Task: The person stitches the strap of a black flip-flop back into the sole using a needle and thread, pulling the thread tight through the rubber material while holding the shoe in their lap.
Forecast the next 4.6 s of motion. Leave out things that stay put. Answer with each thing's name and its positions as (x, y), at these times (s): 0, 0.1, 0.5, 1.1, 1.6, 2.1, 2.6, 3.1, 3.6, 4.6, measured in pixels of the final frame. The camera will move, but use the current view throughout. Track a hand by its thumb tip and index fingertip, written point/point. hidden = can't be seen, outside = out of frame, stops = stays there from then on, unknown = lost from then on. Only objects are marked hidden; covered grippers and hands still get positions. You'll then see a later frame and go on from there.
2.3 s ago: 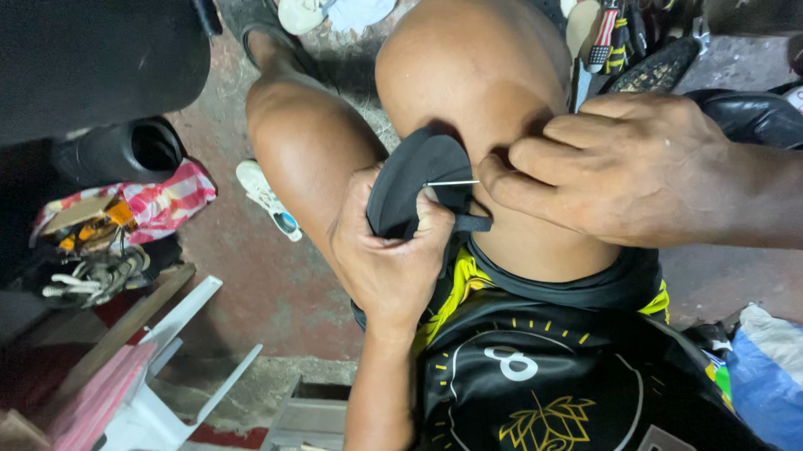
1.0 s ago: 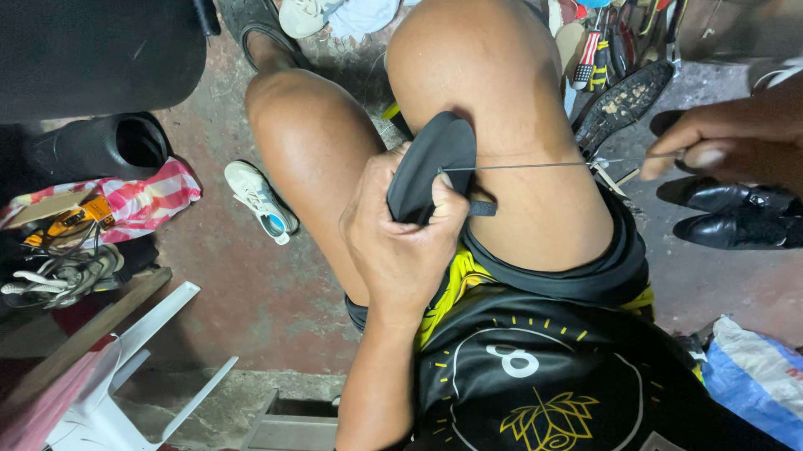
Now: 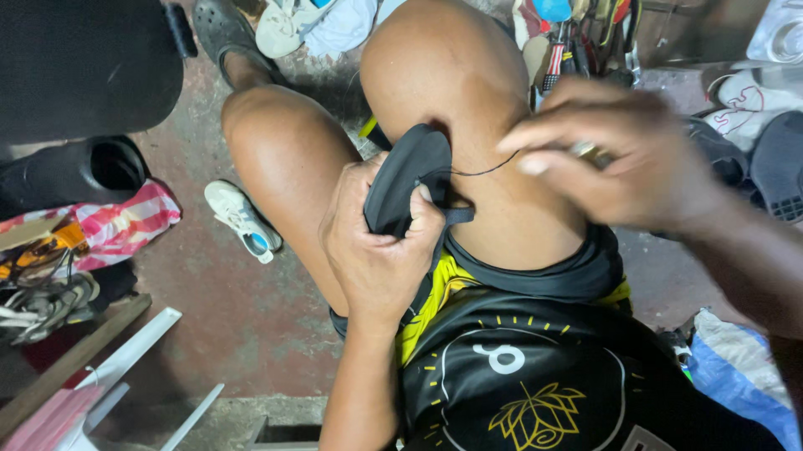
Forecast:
black flip-flop: (408, 179) (408, 181) (406, 185) (404, 183) (415, 190) (416, 186) (417, 186) (405, 177) (402, 177) (392, 175)
stitching awl with wooden handle: (582, 149) (540, 168) (478, 175) (484, 183) (483, 169) (521, 153) (523, 166) (581, 166) (671, 108) (751, 144)
black thread: (483, 172) (464, 175) (428, 189) (426, 179) (440, 188) (464, 189) (455, 189) (477, 185) (491, 168) (514, 174)
left hand: (418, 189)/(397, 161) (419, 188)/(399, 162) (419, 191)/(398, 167) (418, 189)/(397, 162) (432, 195)/(408, 172) (429, 194)/(407, 167) (434, 193)/(410, 166) (415, 183)/(395, 152) (415, 184)/(393, 153) (402, 185)/(381, 154)
right hand: (527, 162)/(510, 143) (502, 175)/(485, 152) (454, 192)/(456, 177) (449, 191)/(445, 168) (469, 199)/(472, 182) (513, 195)/(512, 189) (491, 201)/(476, 208) (562, 189)/(531, 201) (622, 129)/(600, 149) (702, 179)/(698, 189)

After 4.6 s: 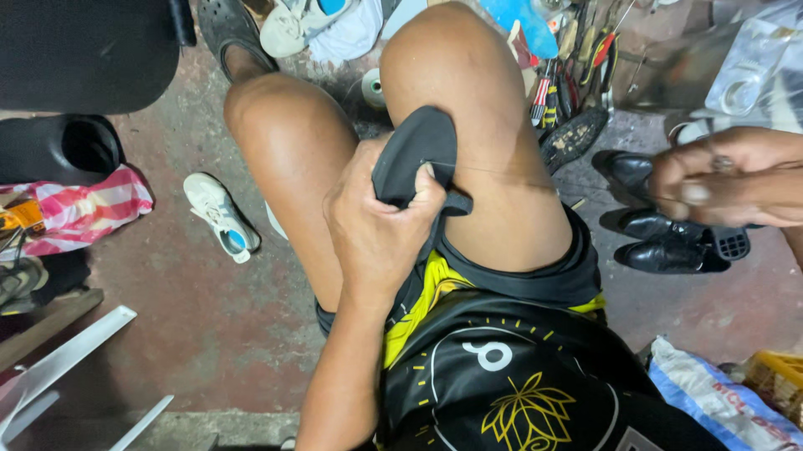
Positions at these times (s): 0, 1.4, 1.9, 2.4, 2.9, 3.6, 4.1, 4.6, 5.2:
black flip-flop: (415, 158) (433, 187) (408, 181) (410, 183) (415, 184) (436, 188) (490, 225) (516, 240) (494, 239)
stitching awl with wooden handle: (721, 163) (511, 255) (492, 151) (448, 162) (446, 168) hidden hidden (576, 216) (568, 210)
black thread: (514, 178) (533, 128) (533, 128) (533, 128) (533, 128) (533, 128) (533, 128) (529, 149) (453, 231)
left hand: (424, 168)/(407, 135) (400, 194)/(380, 147) (375, 167)/(386, 144) (381, 173)/(384, 149) (395, 178)/(392, 150) (444, 184)/(433, 155) (485, 248)/(451, 185) (501, 251)/(468, 253) (429, 246)/(447, 236)
right hand: (680, 192)/(675, 202) (504, 270)/(495, 257) (520, 169)/(508, 155) (479, 174)/(464, 155) (477, 185)/(458, 161) (490, 223)/(466, 165) (520, 212)/(521, 202) (517, 225)/(515, 216) (528, 214)/(529, 213)

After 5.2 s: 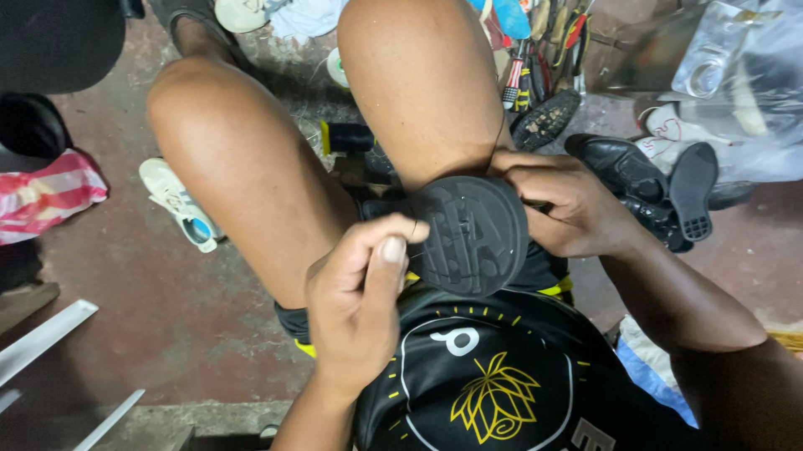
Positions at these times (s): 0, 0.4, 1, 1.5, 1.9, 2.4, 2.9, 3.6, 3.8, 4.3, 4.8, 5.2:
black flip-flop: (464, 234) (464, 235) (466, 228) (460, 231) (429, 208) (433, 194) (405, 189) stops
stitching awl with wooden handle: (537, 205) (532, 212) hidden hidden hidden hidden hidden (472, 147) (515, 146) (510, 135) (505, 124) (501, 114)
black thread: (420, 228) (441, 221) (445, 214) (448, 196) (451, 182) (451, 155) (456, 149) (471, 158) (476, 161) (490, 174) (498, 181) (474, 130)
left hand: (392, 246)/(412, 234) (429, 233)/(436, 216) (442, 216)/(437, 194) (443, 217)/(439, 194) (446, 221)/(415, 161) (453, 197)/(431, 152) (443, 145)/(442, 132) (494, 214)/(505, 174) (410, 196)/(428, 123) (443, 226)/(381, 92) (433, 194)/(449, 95) (427, 188)/(374, 55)
right hand: (496, 209)/(497, 208) (502, 207)/(509, 209) (487, 205)/(475, 179) (479, 208)/(495, 187) (468, 204)/(518, 180) (477, 180)/(536, 162) (474, 218)/(456, 170) (438, 161)/(441, 152) (477, 174)/(472, 175) (469, 130)/(471, 123) (522, 95)/(529, 72) (451, 166)/(429, 114)

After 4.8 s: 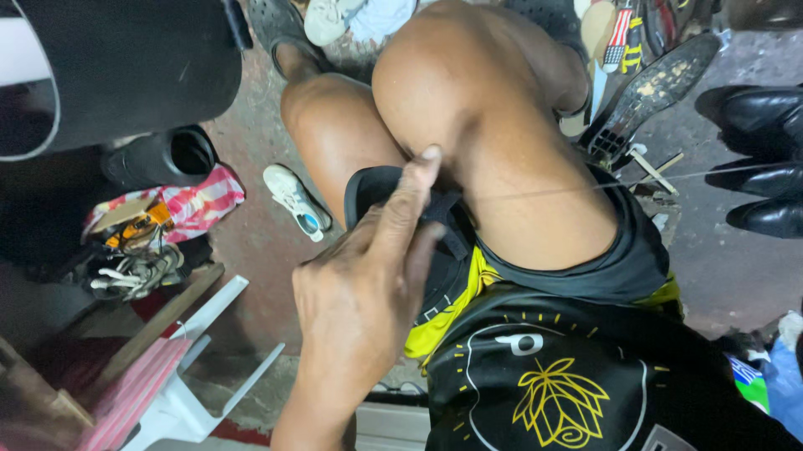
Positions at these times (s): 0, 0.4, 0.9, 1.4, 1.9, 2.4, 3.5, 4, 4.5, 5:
black flip-flop: (420, 225) (420, 225) (420, 225) (420, 225) (410, 232) (429, 225) (429, 230) (380, 223) (403, 240) (409, 245)
stitching awl with wooden handle: (514, 152) (508, 143) (462, 190) (423, 229) (464, 204) (469, 206) (474, 220) (415, 207) (436, 213) (413, 196)
black thread: (540, 192) (502, 144) (442, 70) (444, 93) (444, 93) (448, 96) (437, 113) (372, 239) (445, 96) (463, 84)
left hand: (435, 231)/(426, 152) (436, 222)/(348, 127) (439, 241)/(338, 140) (434, 235)/(306, 143) (397, 248)/(379, 201) (406, 225)/(394, 200) (398, 240)/(385, 231) (311, 258)/(313, 276) (385, 235)/(374, 263) (356, 225)/(365, 257)
right hand: (567, 94)/(575, 67) (458, 200)/(433, 150) (502, 93)/(504, 74) (447, 216)/(414, 173) (437, 276)/(401, 166) (459, 289)/(420, 149) (445, 279)/(424, 155) (394, 288)/(353, 182) (425, 301)/(384, 138) (423, 241)/(385, 173)

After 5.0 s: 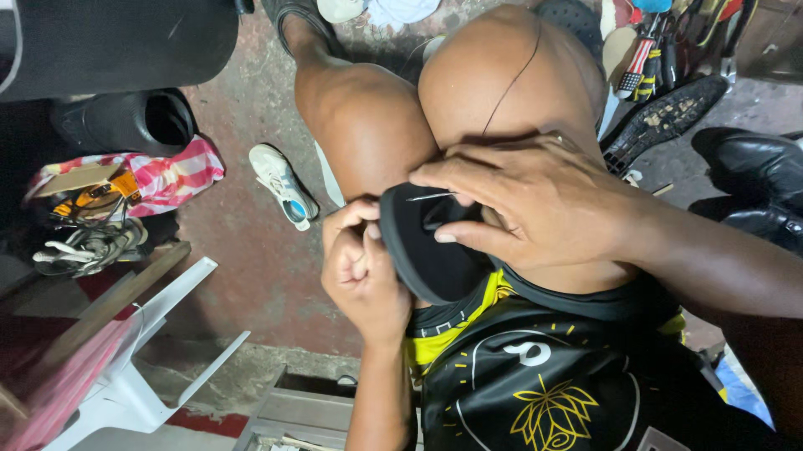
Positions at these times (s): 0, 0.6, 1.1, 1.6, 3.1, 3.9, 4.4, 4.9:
black flip-flop: (429, 244) (434, 245) (441, 257) (432, 258) (414, 244) (418, 313) (428, 290) (437, 283)
stitching awl with wooden handle: (439, 195) (523, 108) (456, 150) (467, 155) (494, 183) (530, 231) (542, 251) (541, 259)
black thread: (508, 90) (478, 161) (487, 74) (488, 75) (335, 196) (576, 123) (618, 130) (579, 162)
left hand: (371, 220)/(375, 253) (409, 246)/(389, 245) (426, 259)/(385, 266) (414, 252)/(374, 268) (397, 266)/(381, 226) (391, 272)/(381, 226) (409, 287)/(396, 244) (373, 242)/(405, 200)
right hand: (445, 241)/(413, 170) (505, 117)/(493, 153) (429, 177)/(457, 199) (438, 181)/(455, 200) (481, 128)/(479, 147) (477, 248)/(486, 236) (484, 285)/(495, 264) (544, 331)/(537, 292)

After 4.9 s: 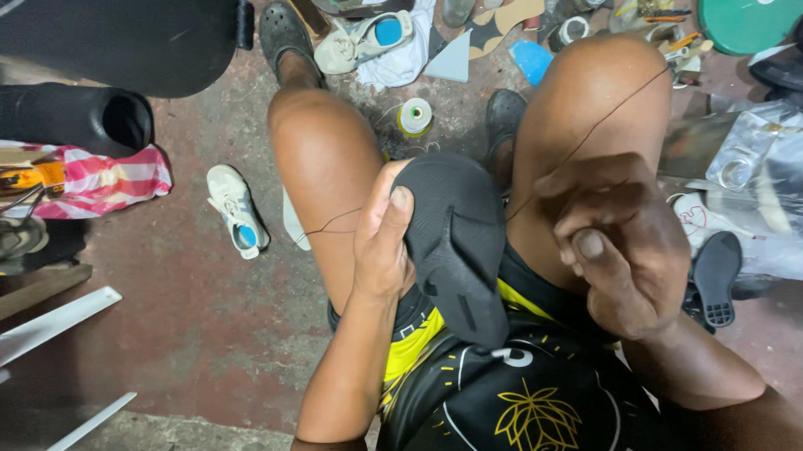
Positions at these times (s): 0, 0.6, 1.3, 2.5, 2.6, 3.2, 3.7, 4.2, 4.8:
black flip-flop: (454, 238) (466, 235) (455, 228) (462, 222) (462, 222) (460, 218) (462, 219) (465, 222) (472, 218)
stitching awl with wooden handle: (555, 210) (552, 220) (538, 186) (475, 194) (474, 192) (471, 186) (472, 186) (473, 190) (481, 186)
black thread: (583, 138) (579, 112) stops
left hand: (400, 191)/(428, 167) (461, 228)/(434, 154) (436, 204)/(413, 153) (444, 208)/(426, 150) (445, 205)/(427, 150) (442, 201)/(425, 148) (446, 204)/(428, 146) (453, 208)/(433, 149) (460, 208)/(443, 150)
right hand: (579, 235)/(564, 218) (498, 234)/(528, 195) (570, 191)/(554, 174) (519, 239)/(495, 193) (519, 237)/(495, 192) (521, 231)/(494, 186) (513, 232)/(488, 183) (516, 230)/(489, 189) (517, 203)/(511, 191)

